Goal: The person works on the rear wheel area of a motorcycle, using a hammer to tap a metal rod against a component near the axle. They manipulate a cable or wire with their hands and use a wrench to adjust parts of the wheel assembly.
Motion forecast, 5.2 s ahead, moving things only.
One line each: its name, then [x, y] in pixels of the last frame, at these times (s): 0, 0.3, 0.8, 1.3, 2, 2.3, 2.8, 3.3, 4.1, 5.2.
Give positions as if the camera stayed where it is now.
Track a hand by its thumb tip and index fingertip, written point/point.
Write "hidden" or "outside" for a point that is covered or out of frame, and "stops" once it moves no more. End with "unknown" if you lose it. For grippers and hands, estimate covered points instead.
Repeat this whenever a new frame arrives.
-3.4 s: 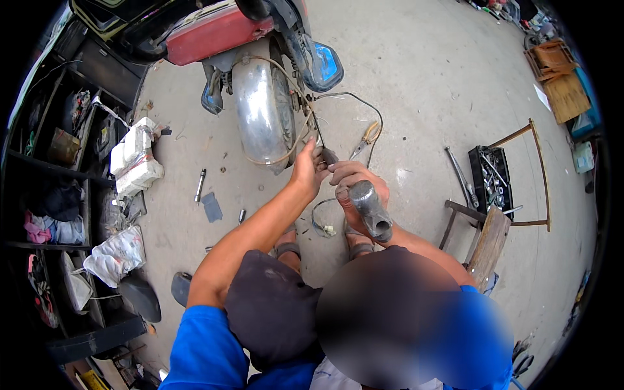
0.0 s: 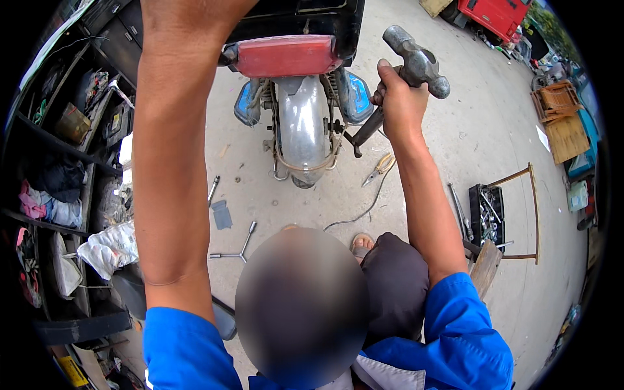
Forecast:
ball-peen hammer with pipe handle: [398, 93] [407, 106] [420, 147] [444, 182] [434, 183] [431, 183] [430, 185] [407, 191] [376, 210] [340, 236]
thin dark socket wrench: [351, 141] [357, 145] [344, 142] [343, 146] [342, 159] [344, 161] [340, 164] stops
right hand: [379, 60]/[384, 78] [393, 76]/[394, 95] [416, 110]/[411, 128] [450, 150]/[445, 169] [438, 150]/[434, 167] [434, 151]/[431, 167] [431, 156]/[430, 171] [398, 186]/[398, 194] [364, 223]/[368, 214] [340, 265]/[339, 260]

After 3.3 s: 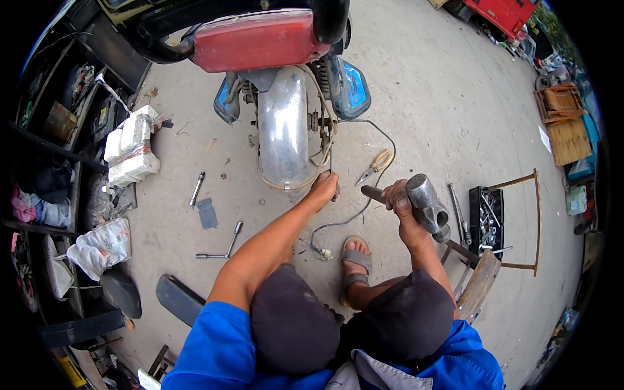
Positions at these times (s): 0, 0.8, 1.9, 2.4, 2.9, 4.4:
ball-peen hammer with pipe handle: [405, 203] [369, 220] [329, 242] [332, 241] [333, 248] [336, 243]
left hand: [335, 175]/[336, 184] [332, 166]/[333, 176] [327, 165]/[333, 178] [328, 167]/[337, 177] [337, 212]/[346, 231] [323, 291]/[329, 278]
right hand: [395, 198]/[395, 204] [354, 234]/[360, 224] [328, 273]/[328, 268] [326, 272]/[328, 266] [325, 272]/[326, 263] [326, 257]/[328, 272]

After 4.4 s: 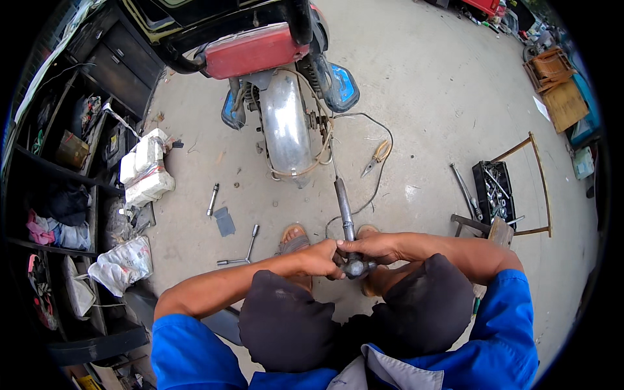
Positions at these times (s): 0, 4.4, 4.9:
ball-peen hammer with pipe handle: [348, 229] [368, 215] [368, 216]
right hand: [340, 243]/[344, 259] [364, 235]/[384, 240] [363, 234]/[385, 240]

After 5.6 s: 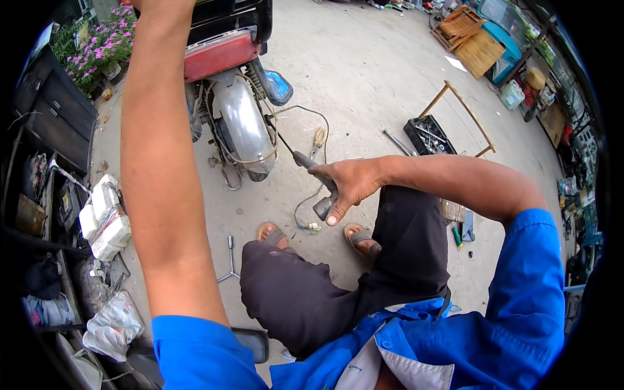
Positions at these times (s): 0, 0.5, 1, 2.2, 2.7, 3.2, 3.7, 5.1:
ball-peen hammer with pipe handle: [322, 177] [326, 177] [333, 175] [332, 177] [329, 175] [325, 171] [323, 167] [321, 159]
thin dark socket wrench: [284, 141] [286, 138] [294, 137] [296, 136] [294, 136] [291, 136] [289, 136] [287, 133]
right hand: [329, 219]/[323, 186] [345, 209]/[330, 191] [337, 200]/[334, 190] [329, 203]/[326, 193] [327, 201]/[325, 192] [328, 195]/[323, 186] [328, 188]/[322, 179] [328, 181]/[322, 171]

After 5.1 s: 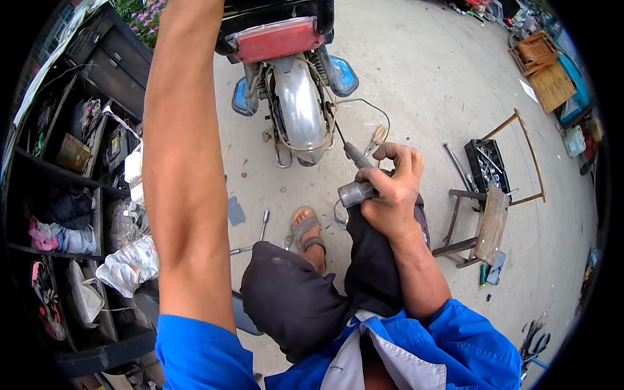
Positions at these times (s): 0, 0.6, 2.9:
ball-peen hammer with pipe handle: [365, 168] [363, 166] [413, 181]
right hand: [370, 188]/[365, 178] [371, 184]/[365, 172] [366, 158]/[368, 160]

